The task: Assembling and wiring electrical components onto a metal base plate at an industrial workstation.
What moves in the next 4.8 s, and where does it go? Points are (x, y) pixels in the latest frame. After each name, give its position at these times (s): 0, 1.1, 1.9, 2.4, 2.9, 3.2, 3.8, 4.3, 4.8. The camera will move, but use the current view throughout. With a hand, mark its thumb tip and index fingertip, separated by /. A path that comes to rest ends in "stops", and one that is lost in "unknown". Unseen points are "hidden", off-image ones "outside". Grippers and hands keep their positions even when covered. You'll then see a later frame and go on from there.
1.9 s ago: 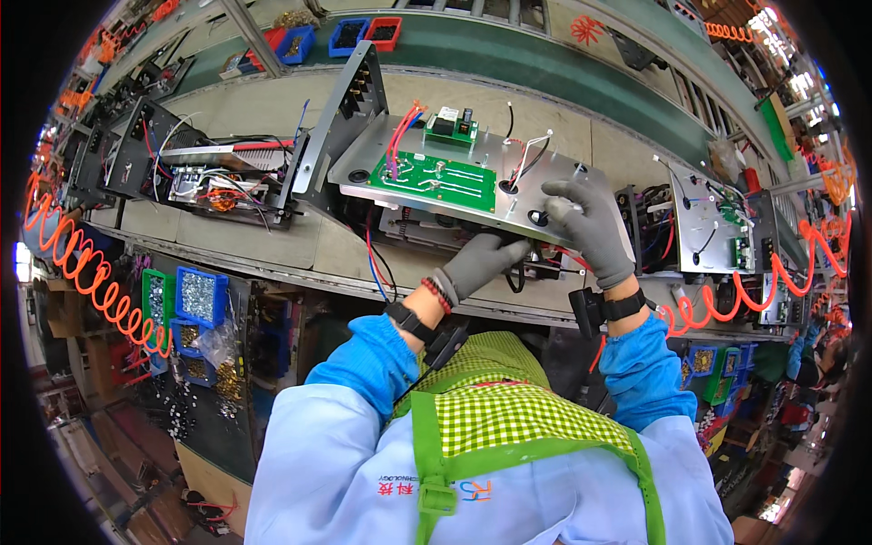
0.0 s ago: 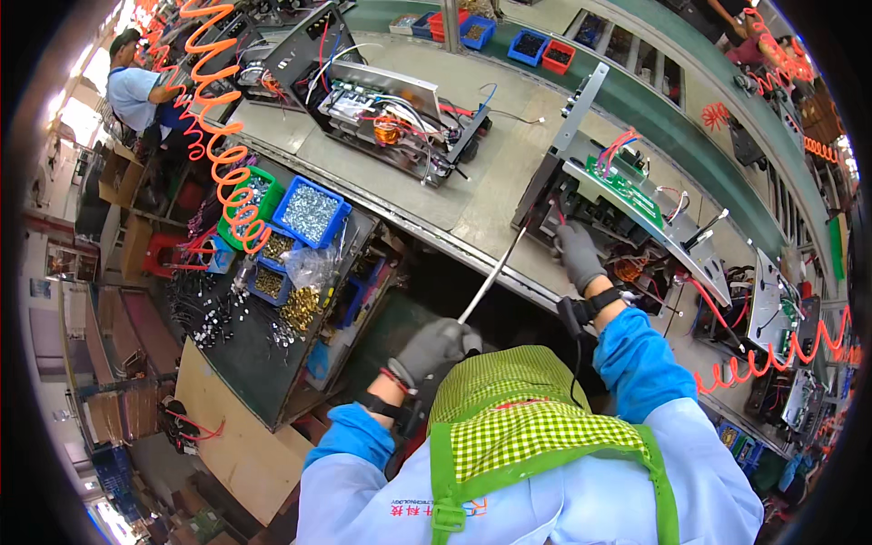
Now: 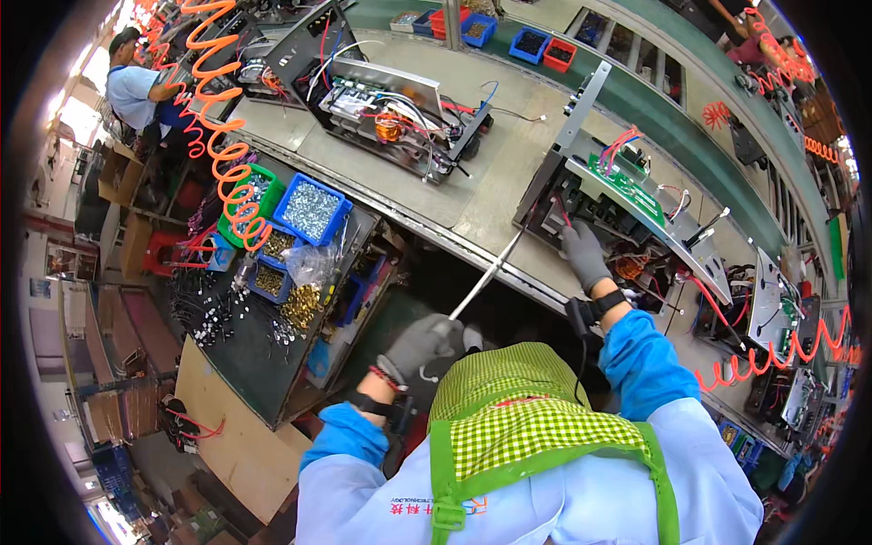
metal plate with green circuit boards: (657, 214) (657, 214) (651, 200) (653, 199) (654, 195) (653, 196) (654, 195) (652, 204) (652, 204)
white cable with connector: (486, 278) (398, 145) (568, 174) (570, 240) (566, 241) (574, 161) (579, 146) (697, 113) (598, 118)
red and blue wire pair: (564, 213) (570, 237) (570, 237) (570, 237) (570, 237) (570, 237) (570, 237) (570, 237) (561, 194)
left hand: (452, 330)/(463, 331) (411, 155)/(429, 136) (566, 187)/(567, 177) (570, 184)/(571, 175) (573, 189)/(577, 179) (568, 179)/(568, 180) (573, 187)/(569, 182) (521, 250)/(526, 229) (569, 237)/(574, 219)
right hand: (562, 235)/(564, 232) (445, 227)/(433, 205) (591, 160)/(588, 154) (590, 161)/(589, 156) (588, 161)/(588, 157) (589, 161)/(588, 157) (582, 157)/(583, 158) (781, 81)/(763, 63) (599, 164)/(589, 149)

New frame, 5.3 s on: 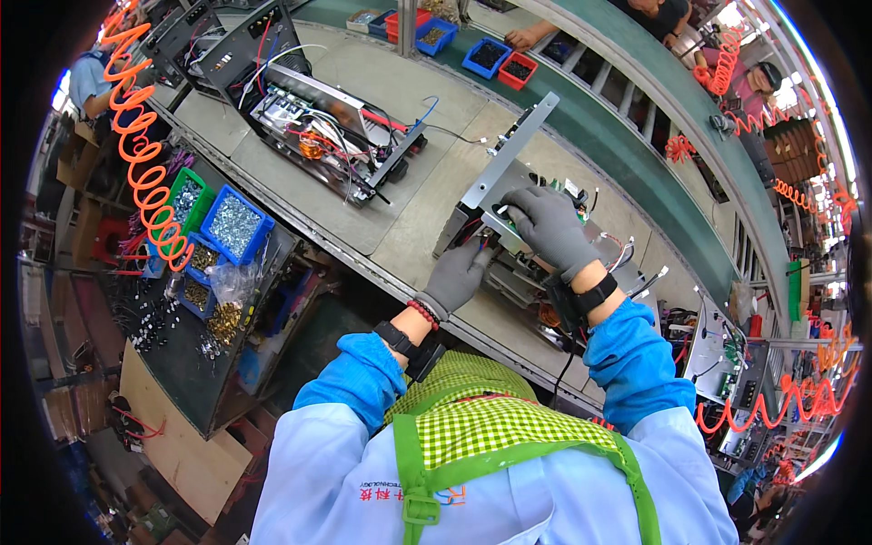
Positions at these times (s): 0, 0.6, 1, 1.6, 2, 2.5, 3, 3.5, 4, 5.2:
metal plate with green circuit boards: (591, 245) (590, 249) (593, 249) (592, 245) (594, 248) (589, 252) (588, 251) (586, 251) (575, 251) (575, 251)
red and blue wire pair: (484, 243) (476, 224) (521, 193) (515, 201) (516, 202) (506, 206) (503, 206) (504, 195) hidden (508, 198)
left hand: (486, 254)/(484, 250) (496, 237)/(496, 244) (500, 230)/(494, 230) (491, 235)/(483, 232) (484, 239)/(481, 231) (488, 238)/(487, 233) (494, 239)/(486, 241) (502, 229)/(493, 226) (471, 237)/(447, 210) (493, 214)/(443, 193)
right hand: (515, 213)/(510, 203) (511, 214)/(506, 203) (521, 198)/(517, 194) (509, 214)/(504, 206) (509, 207)/(509, 201) (512, 216)/(509, 206) (515, 216)/(517, 202) (513, 222)/(511, 212) (511, 216)/(512, 209) (515, 220)/(496, 178)

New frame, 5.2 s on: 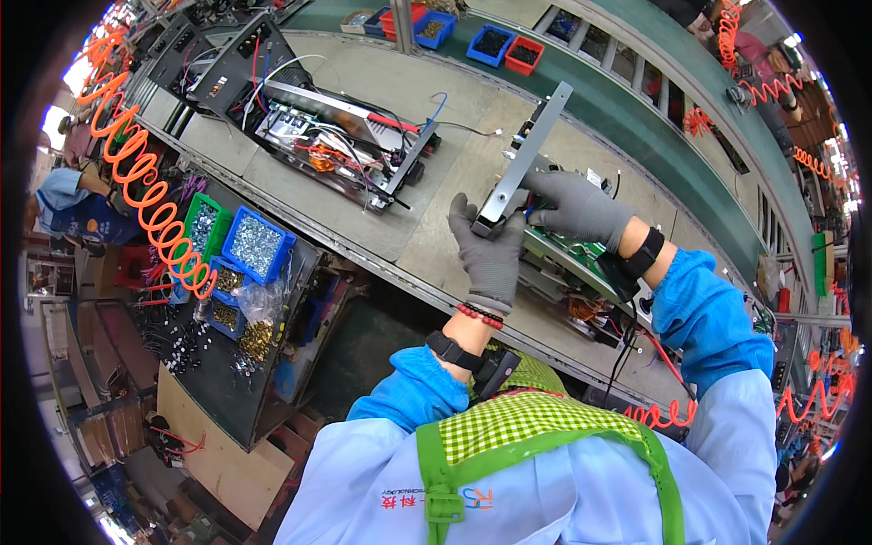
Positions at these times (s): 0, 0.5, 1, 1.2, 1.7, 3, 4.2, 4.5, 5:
metal plate with green circuit boards: (599, 251) (599, 251) (599, 251) (599, 251) (599, 251) (599, 251) (599, 251) (599, 251) (615, 265)
dark metal chassis with upright end panel: (552, 282) (535, 285) (544, 287) (539, 292) (535, 297) (535, 297) (535, 297) (535, 297) (543, 293)
red and blue wire pair: (531, 218) (515, 239) (509, 249) (508, 252) (515, 237) (511, 239) (529, 216) (537, 212) (530, 236)
left hand: (517, 216)/(463, 197) (500, 230)/(469, 204) (501, 240)/(471, 206) (502, 242)/(471, 205) (489, 259)/(493, 267) (494, 240)/(499, 254) (483, 259)/(478, 250) (469, 265)/(458, 245) (489, 240)/(480, 220)
right hand: (539, 222)/(516, 178) (529, 240)/(502, 217) (518, 245)/(495, 222) (516, 248)/(497, 222) (529, 226)/(524, 216) (517, 256)/(511, 229) (538, 233)/(531, 217) (570, 201)/(572, 194) (721, 314)/(727, 304)

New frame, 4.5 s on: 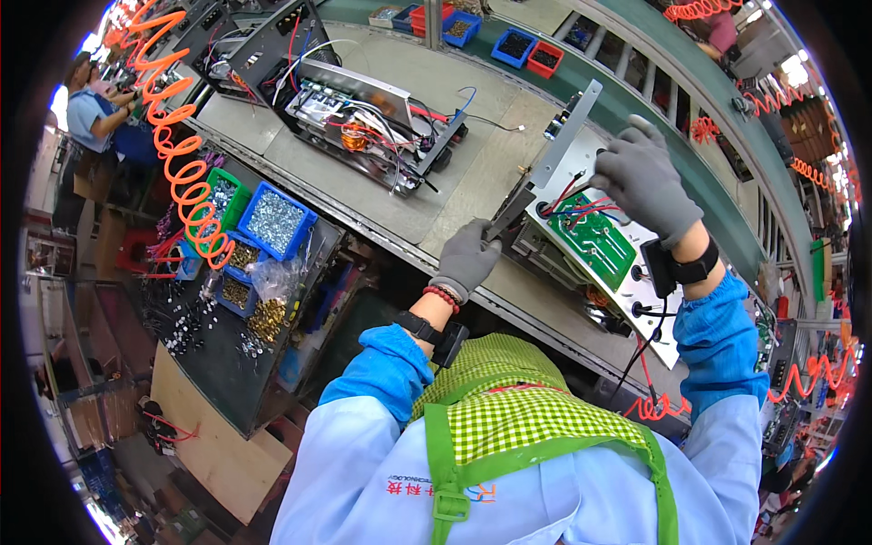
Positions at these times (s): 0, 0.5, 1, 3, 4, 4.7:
red and blue wire pair: (567, 192) (561, 212) stops
left hand: (498, 244)/(487, 225) (521, 218)/(511, 201) (517, 223)/(498, 197) (249, 297)/(245, 297) (238, 281)/(235, 285) (232, 290)/(234, 281)
right hand: (600, 180)/(602, 175) (729, 300)/(734, 293) (683, 307)/(678, 307) (676, 376)/(683, 370) (575, 424)/(578, 427) (572, 406)/(576, 406)

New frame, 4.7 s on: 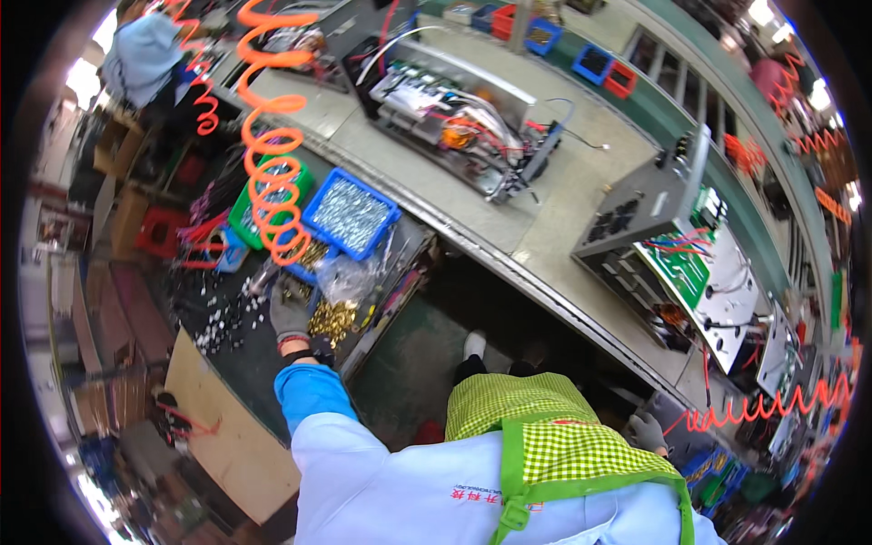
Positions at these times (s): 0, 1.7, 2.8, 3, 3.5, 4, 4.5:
yellow and black screwdriver: hidden (704, 344) (739, 263) (744, 246) stops
pneumatic screwdriver with orange coiled hose: (660, 450) (660, 450) (660, 450) (660, 450) (639, 457) (686, 458) (817, 422)
left hand: (283, 287)/(285, 277) (640, 333)/(633, 325) (665, 299)/(650, 318) (657, 337)/(659, 330) (720, 360)/(709, 360) (731, 353)/(730, 348) (749, 308)/(746, 321)
right hand: (632, 418)/(632, 417) (683, 344)/(683, 323) (722, 217)/(717, 206) (784, 274)/(795, 234) (627, 466)/(645, 459) (671, 463)/(682, 450) (798, 438)/(819, 409)

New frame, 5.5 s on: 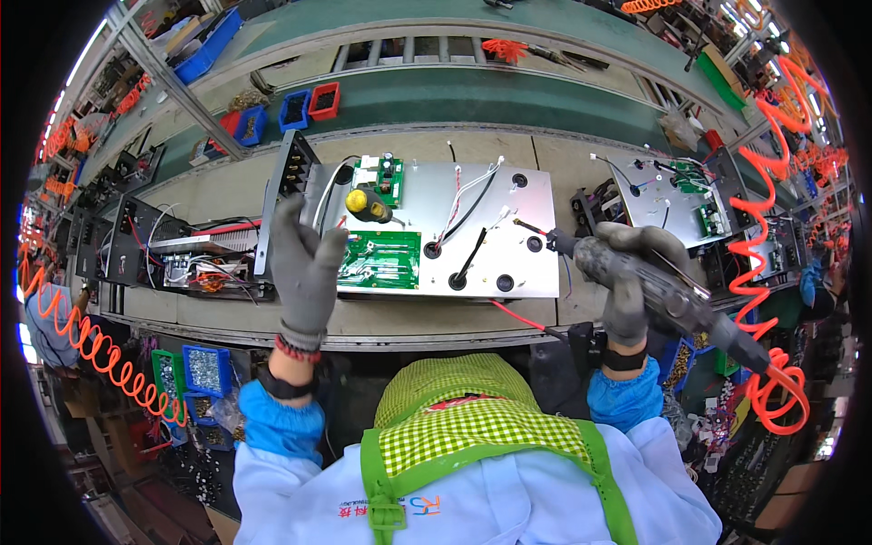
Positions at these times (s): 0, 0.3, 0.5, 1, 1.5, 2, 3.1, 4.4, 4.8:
yellow and black screwdriver: (371, 208) (386, 160) (404, 198) (360, 183) (355, 189) (336, 219) hidden hidden hidden
pneumatic screwdriver with orange coiled hose: (647, 289) (609, 264) (604, 252) (597, 248) (558, 169) (563, 170) (234, 410) (492, 301) (497, 249)
left hand: (338, 223)/(326, 210) (365, 152)/(348, 125) (401, 161)/(366, 105) (353, 125)/(342, 143) (340, 141)/(327, 151) (364, 207)/(340, 198) (248, 409)/(255, 409) (370, 240)/(389, 247) (383, 235)/(407, 237)
right hand: (619, 268)/(648, 230) (571, 247)/(593, 216) (569, 241)/(591, 209) (554, 230)/(576, 199) (513, 181)/(526, 169) (536, 173)/(544, 149) (347, 372)/(338, 271) (445, 316)/(485, 231) (443, 244)/(460, 192)

